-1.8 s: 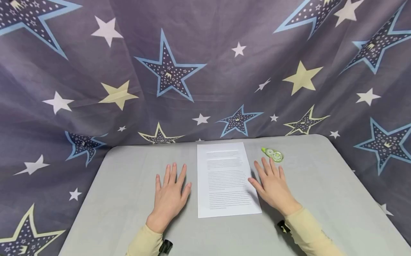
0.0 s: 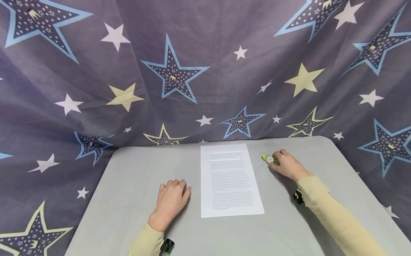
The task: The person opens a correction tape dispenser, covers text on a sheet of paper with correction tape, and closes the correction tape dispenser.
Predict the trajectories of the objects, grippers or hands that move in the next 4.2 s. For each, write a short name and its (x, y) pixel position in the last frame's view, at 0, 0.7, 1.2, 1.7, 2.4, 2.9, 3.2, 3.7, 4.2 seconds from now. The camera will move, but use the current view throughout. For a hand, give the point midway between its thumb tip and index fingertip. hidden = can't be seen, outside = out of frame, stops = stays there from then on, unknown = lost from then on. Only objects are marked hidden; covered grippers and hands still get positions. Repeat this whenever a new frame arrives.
green correction tape dispenser: (271, 160) (258, 168) (247, 171) (234, 175) (231, 176) (233, 177) (233, 178) (240, 171) (240, 165)
left hand: (182, 187) (185, 187) (192, 185) (215, 179) (217, 180) (218, 181) (221, 183) (213, 185) (204, 182)
right hand: (265, 160) (252, 167) (239, 171) (228, 175) (227, 176) (225, 176) (225, 178) (230, 171) (230, 165)

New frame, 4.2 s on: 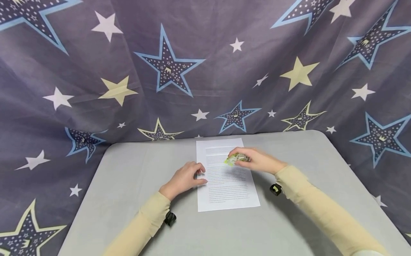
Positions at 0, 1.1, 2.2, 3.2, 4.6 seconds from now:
green correction tape dispenser: (236, 159) (215, 162) (212, 163) (211, 164) (215, 163)
left hand: (201, 177) (203, 168) stops
right hand: (226, 160) (208, 164) (206, 164) (207, 164) (211, 163)

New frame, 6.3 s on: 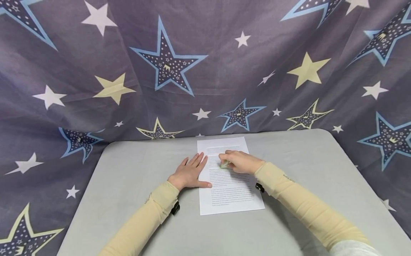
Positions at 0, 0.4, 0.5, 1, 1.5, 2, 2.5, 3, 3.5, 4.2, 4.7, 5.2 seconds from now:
green correction tape dispenser: (226, 164) (228, 163) (229, 163) (231, 163) (234, 163) (237, 163) (239, 163) (241, 162) (244, 162) (251, 161) (246, 162) (244, 162)
right hand: (222, 164) (224, 164) (225, 164) (227, 164) (231, 163) (234, 163) (236, 163) (238, 162) (240, 162) (246, 161) (240, 164) (237, 164)

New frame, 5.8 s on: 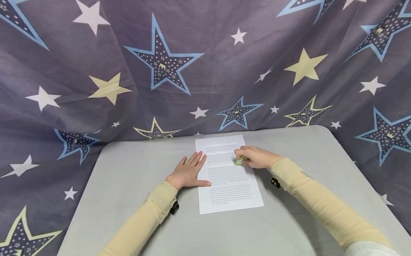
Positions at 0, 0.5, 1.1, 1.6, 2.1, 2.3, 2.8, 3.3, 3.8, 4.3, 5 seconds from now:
green correction tape dispenser: (240, 160) (241, 160) (242, 159) (243, 159) (244, 159) (245, 159) (248, 159) (249, 161) (243, 175) (234, 184) (235, 185)
right hand: (236, 161) (238, 160) (239, 160) (240, 160) (241, 159) (242, 159) (243, 159) (241, 161) (233, 176) (227, 184) (227, 186)

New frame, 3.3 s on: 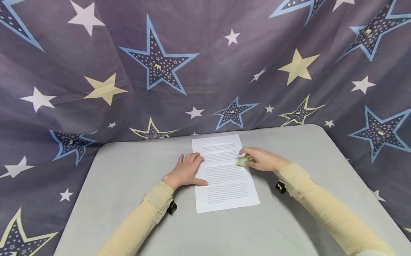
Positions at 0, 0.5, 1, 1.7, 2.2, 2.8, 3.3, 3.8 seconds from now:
green correction tape dispenser: (245, 160) (239, 173) (230, 182) (231, 184) (233, 183) (236, 184) (254, 157) (264, 142)
left hand: (201, 171) (203, 176) (217, 188) (215, 189) (214, 189) (217, 187) (209, 188) (205, 191)
right hand: (237, 160) (229, 175) (223, 183) (223, 184) (225, 185) (229, 186) (247, 159) (257, 144)

